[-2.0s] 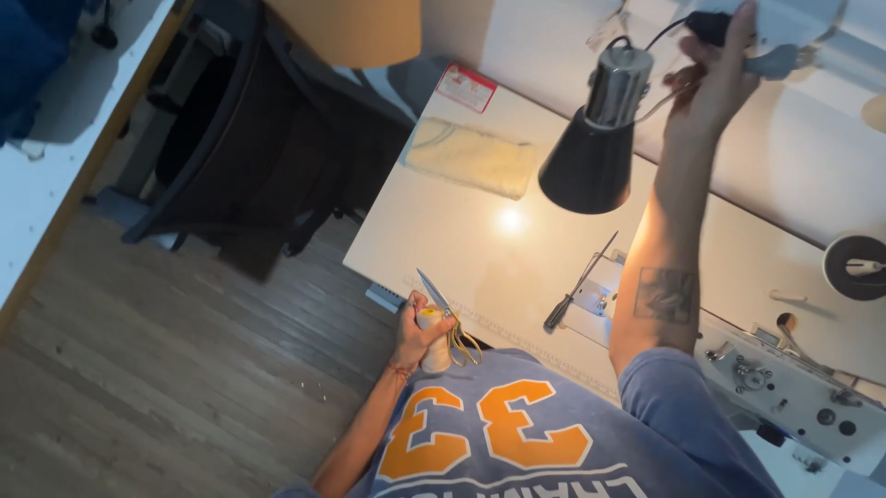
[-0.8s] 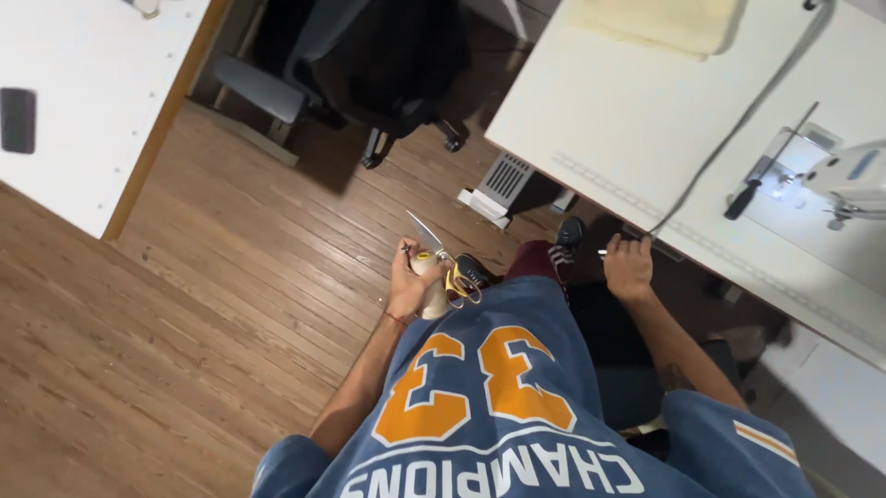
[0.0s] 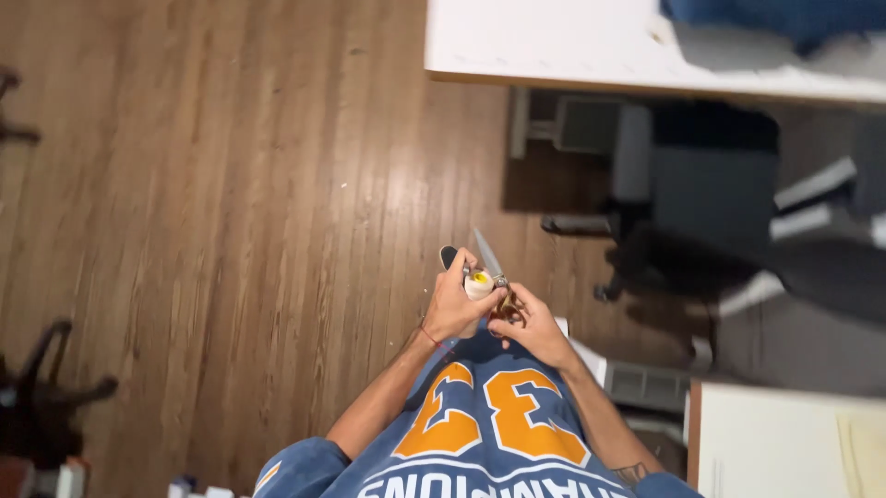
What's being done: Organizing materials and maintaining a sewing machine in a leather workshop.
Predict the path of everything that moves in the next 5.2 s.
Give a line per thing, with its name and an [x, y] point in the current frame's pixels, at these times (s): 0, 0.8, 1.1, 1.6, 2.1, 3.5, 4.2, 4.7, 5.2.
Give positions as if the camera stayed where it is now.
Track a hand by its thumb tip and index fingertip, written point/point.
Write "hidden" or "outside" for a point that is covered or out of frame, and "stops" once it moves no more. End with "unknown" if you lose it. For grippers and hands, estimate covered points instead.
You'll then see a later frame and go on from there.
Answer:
cream thread cone: [476, 293] [143, 174] [61, 101] outside outside outside outside outside hidden
gold-handled scissors: [500, 281] [488, 16] [464, 6] hidden hidden hidden hidden hidden hidden
left hand: [503, 288]/[476, 270] [145, 145]/[115, 169] [60, 70]/[33, 91] outside outside outside outside outside outside
right hand: [492, 322]/[492, 295] [504, 32]/[517, 21] [421, 6]/outside outside outside outside outside outside outside

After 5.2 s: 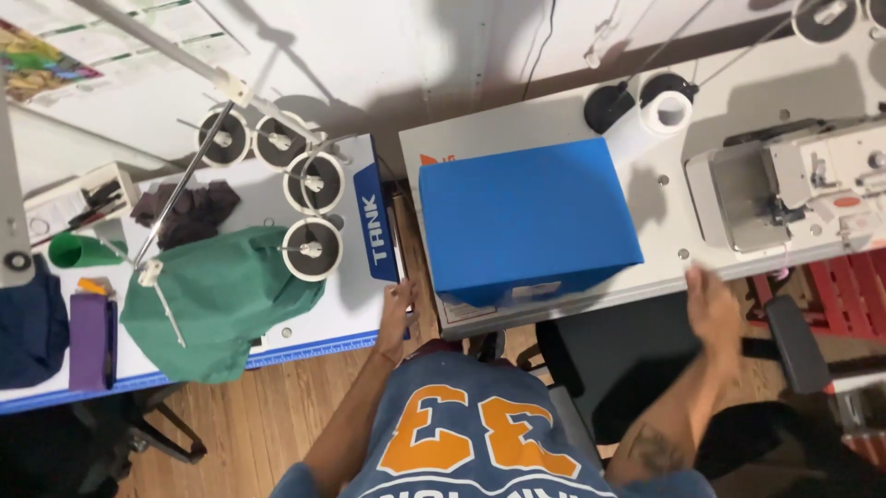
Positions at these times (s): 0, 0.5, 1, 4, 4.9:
blue lidded box: [526, 224] [526, 223] [524, 253] hidden hidden
left hand: [410, 282]/[413, 289] [438, 262]/[443, 264] [425, 280]/[443, 270] [599, 440]/[581, 383] outside
right hand: [665, 261]/[665, 248] [635, 237]/[610, 231] [659, 255]/[645, 230] [790, 182]/[748, 193] [94, 460]/[85, 437]

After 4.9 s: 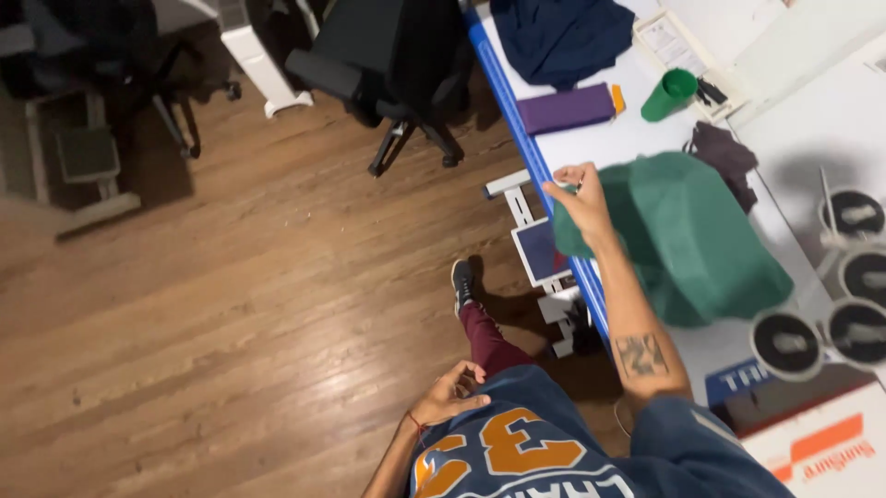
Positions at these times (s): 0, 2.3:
left hand: [487, 401]/[481, 381] outside

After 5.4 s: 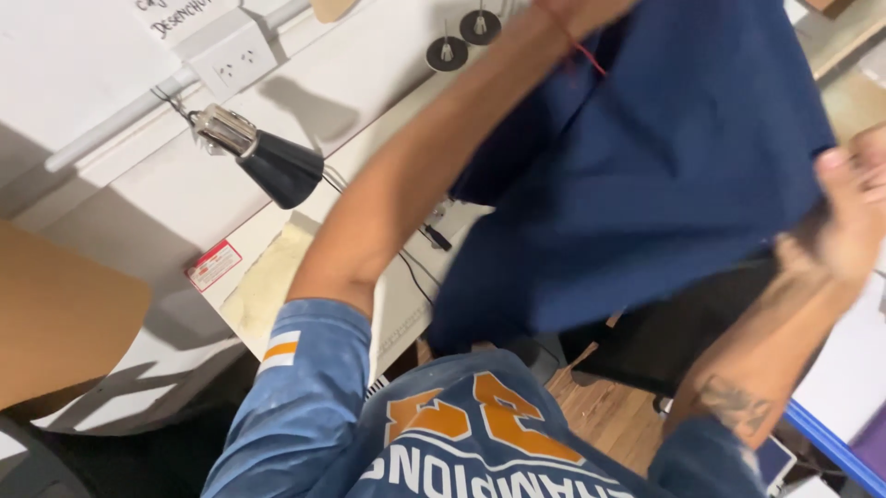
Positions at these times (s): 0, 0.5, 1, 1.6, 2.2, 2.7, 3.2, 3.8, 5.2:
navy cloth cover: [651, 173] [707, 220] [569, 157] [520, 163] [508, 147] [508, 147] [508, 147] [508, 147] hidden
folded cream fleece piece: [266, 284] [266, 284] [266, 284] [266, 284] [266, 284] [266, 284] [322, 309] [357, 462] outside

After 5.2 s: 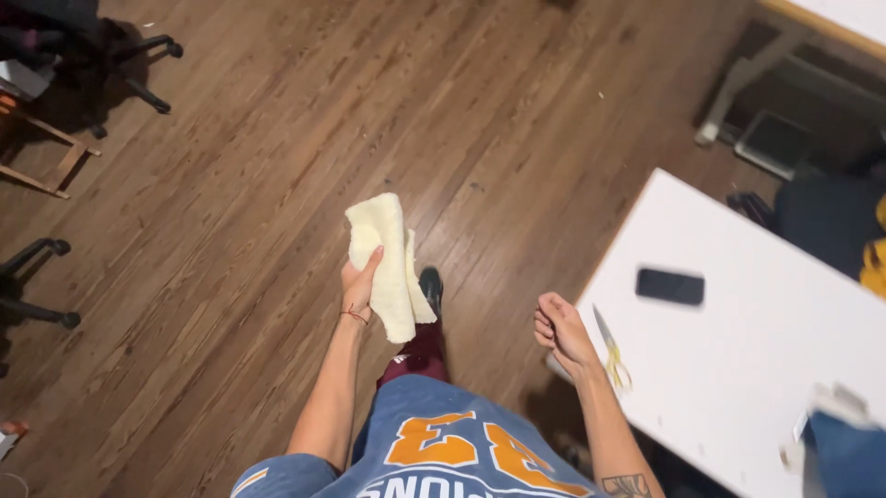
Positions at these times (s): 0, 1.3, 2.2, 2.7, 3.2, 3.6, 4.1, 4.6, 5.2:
folded cream fleece piece: [389, 266] outside outside outside outside outside outside outside hidden
left hand: [381, 249]/[380, 240] outside outside outside outside outside outside outside outside
right hand: [544, 301]/[542, 311] outside outside outside outside outside outside outside outside

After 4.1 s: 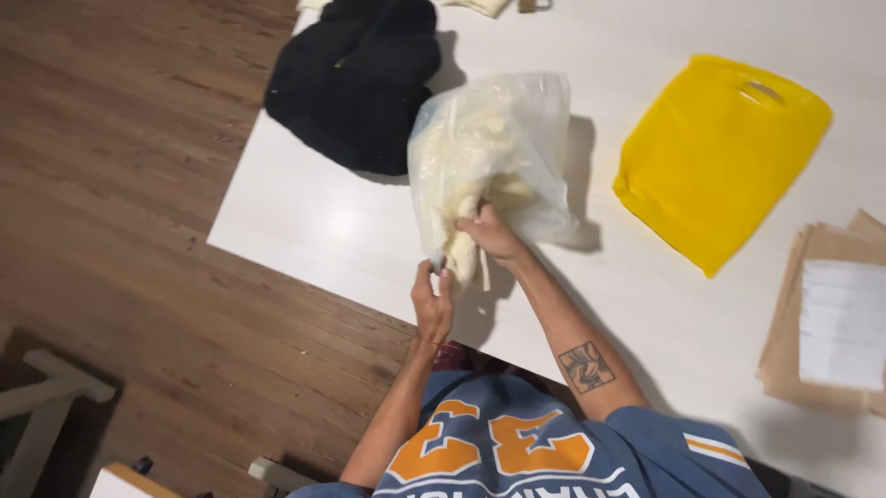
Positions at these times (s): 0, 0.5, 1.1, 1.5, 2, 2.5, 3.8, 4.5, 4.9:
folded cream fleece piece: [464, 228] [485, 136] hidden hidden hidden hidden hidden hidden hidden
translucent white plastic bag: [491, 166] [517, 163] [523, 178] [513, 165] [486, 168] stops
left hand: [443, 268]/[442, 261] [456, 285]/[450, 276] [567, 215]/[576, 145] [566, 215]/[598, 150] outside outside outside outside [857, 299]/[832, 251]
right hand: [460, 215]/[459, 192] [421, 172]/[423, 148] [564, 302]/[566, 286] outside outside outside outside outside outside

